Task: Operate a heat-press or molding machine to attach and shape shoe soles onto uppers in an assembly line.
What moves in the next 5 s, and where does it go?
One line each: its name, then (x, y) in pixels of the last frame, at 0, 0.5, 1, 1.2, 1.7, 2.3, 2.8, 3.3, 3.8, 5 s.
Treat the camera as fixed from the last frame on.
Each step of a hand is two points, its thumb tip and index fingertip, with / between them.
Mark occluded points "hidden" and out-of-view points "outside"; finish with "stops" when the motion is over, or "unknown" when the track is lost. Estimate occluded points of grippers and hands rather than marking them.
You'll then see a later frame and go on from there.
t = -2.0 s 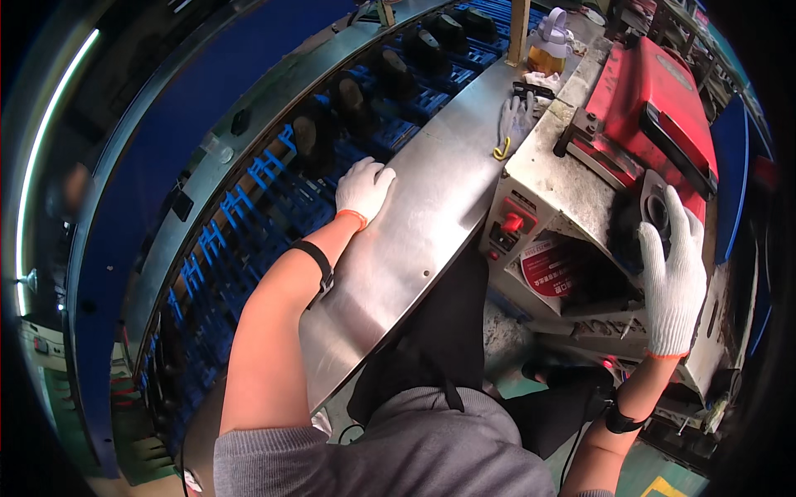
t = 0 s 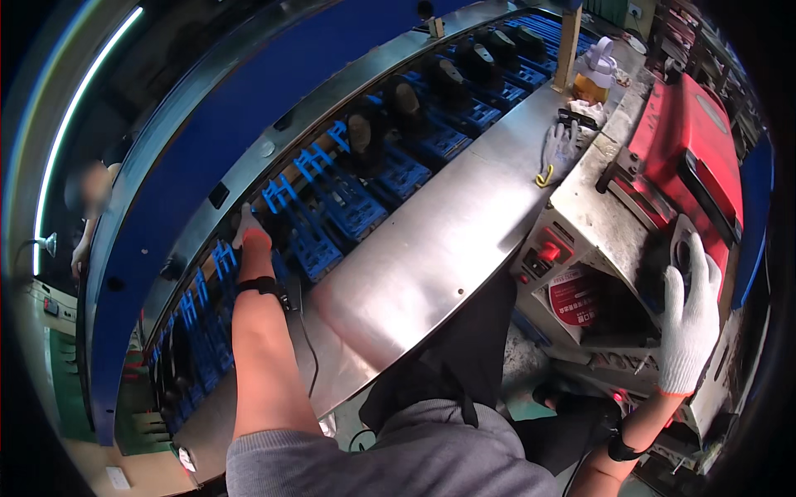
black shoe on a green last: (231, 229) (270, 233) (514, 192) (731, 287) hidden (753, 324) hidden hidden hidden hidden
left hand: (249, 200)/(243, 238) (256, 218)/(274, 215) (446, 270)/(531, 190) (688, 353)/(710, 280) unknown
right hand: (680, 275)/(697, 238) (676, 275)/(695, 241) (670, 350)/(695, 252) (730, 397)/(753, 314) unknown

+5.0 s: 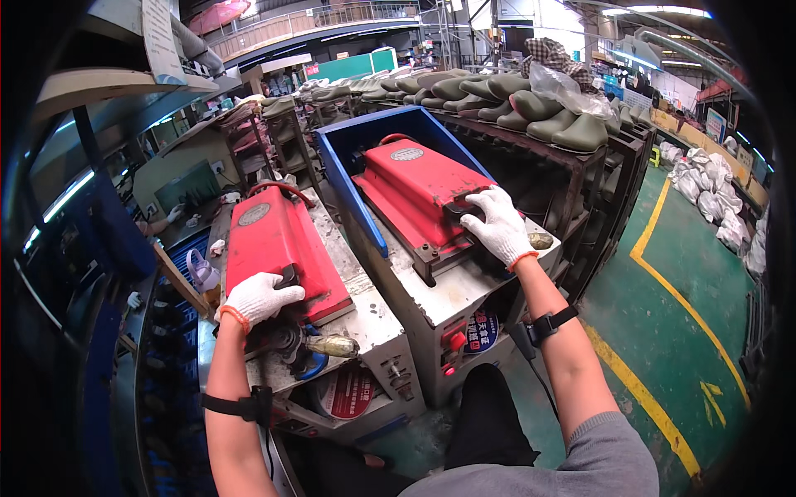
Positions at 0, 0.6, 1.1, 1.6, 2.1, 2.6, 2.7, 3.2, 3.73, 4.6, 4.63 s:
left hand: (302, 293)/(284, 304) (303, 294)/(285, 300) (305, 294)/(284, 295) (306, 294)/(284, 293) (303, 297)/(282, 293) (298, 298)/(282, 294) (299, 298)/(282, 293) (298, 297)/(278, 293) (293, 285)/(271, 294) stops

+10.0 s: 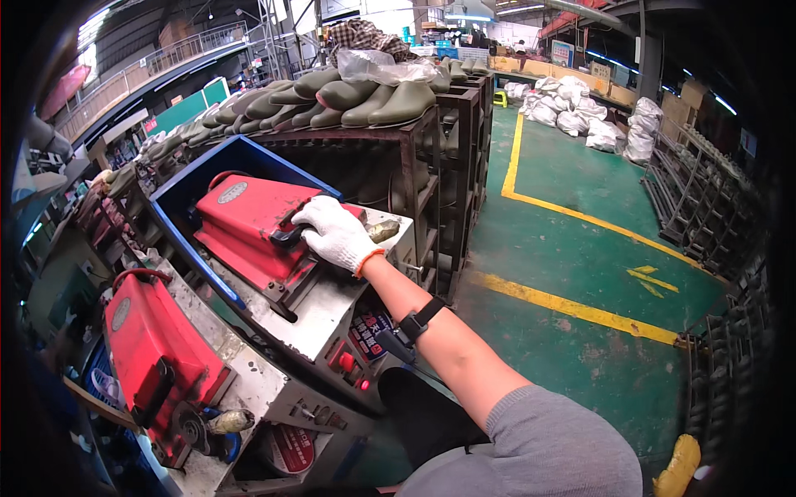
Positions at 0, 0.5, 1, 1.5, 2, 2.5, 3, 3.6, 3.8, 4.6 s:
black shoe on a green last: hidden hidden hidden hidden hidden (157, 363) (154, 373) outside outside hidden
red press lid with black handle: (155, 348) (155, 348) (155, 348) (144, 360) (148, 355) (81, 293) (74, 309) stops
metal latch with tape-wrapped lever: (201, 426) (201, 426) (201, 426) (197, 433) (199, 445) (214, 457) stops
left hand: (121, 463)/(80, 418) (117, 439)/(71, 384) unknown
right hand: (308, 233)/(300, 223) (305, 238)/(298, 224) (324, 219)/(312, 206) (230, 422)/(213, 411) (227, 479)/(206, 464) (148, 385)/(139, 334) (138, 334)/(137, 339) (196, 470)/(166, 452) (189, 447)/(170, 437) (188, 442)/(171, 435)

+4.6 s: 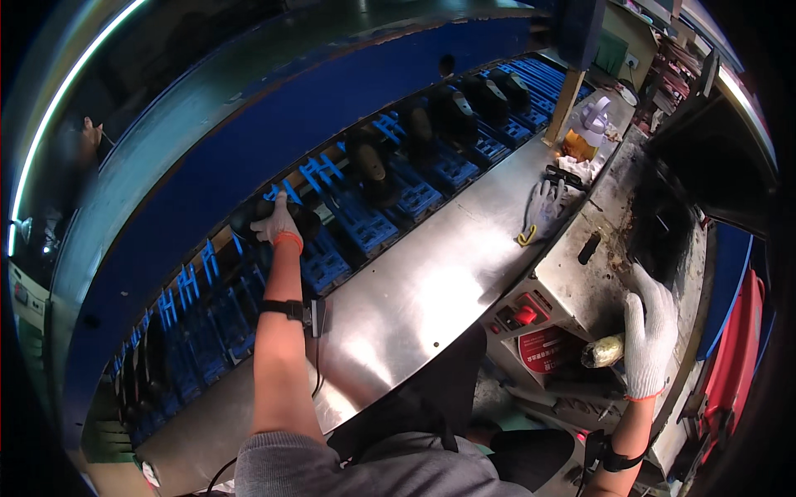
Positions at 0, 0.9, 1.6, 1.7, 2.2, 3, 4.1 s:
black shoe on a green last: (271, 222) (344, 247) (698, 279) (697, 275) (675, 233) hidden hidden
red press lid with black handle: (728, 149) (728, 149) (728, 149) (728, 149) (752, 172) (700, 228) (693, 221)
left hand: (280, 191)/(246, 225) (284, 227)/(296, 229) (672, 222)/(664, 195) (681, 210)/(671, 168) unknown
right hand: (634, 301)/(639, 273) (620, 294)/(629, 276) (711, 245)/(698, 229) (710, 241)/(698, 228) (656, 205)/(674, 204) (685, 335)/(672, 331) (674, 413)/(680, 393)

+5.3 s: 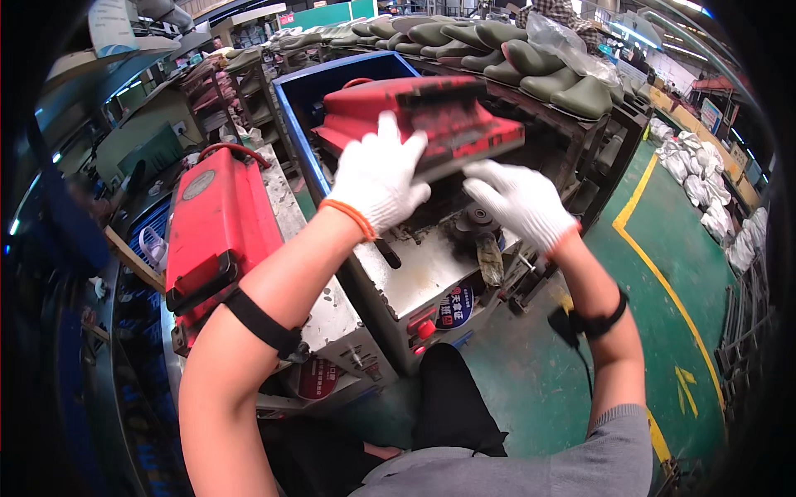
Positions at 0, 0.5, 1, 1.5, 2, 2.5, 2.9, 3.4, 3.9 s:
black shoe on a green last: hidden (388, 169) (416, 200) (222, 331) (178, 460) (176, 476) (171, 468) (171, 468) hidden
black shoe on a green last: hidden hidden hidden hidden hidden outside outside outside (173, 445)
red press lid with black handle: (417, 124) (384, 41) (82, 354) stops
left hand: (417, 182)/(420, 134) (374, 31)/(360, 13) (363, 77)/(323, 34) (205, 423)/(206, 382) (163, 456)/(165, 457) (158, 473)/(159, 487) outside outside (183, 492)/(172, 440)
right hand: (470, 190)/(472, 178) (396, 175)/(407, 138) (459, 180)/(437, 182) (256, 383)/(232, 344) (255, 329)/(233, 306) (265, 317)/(245, 296) (266, 318)/(244, 298) (243, 352)/(225, 328) (232, 453)/(200, 391)

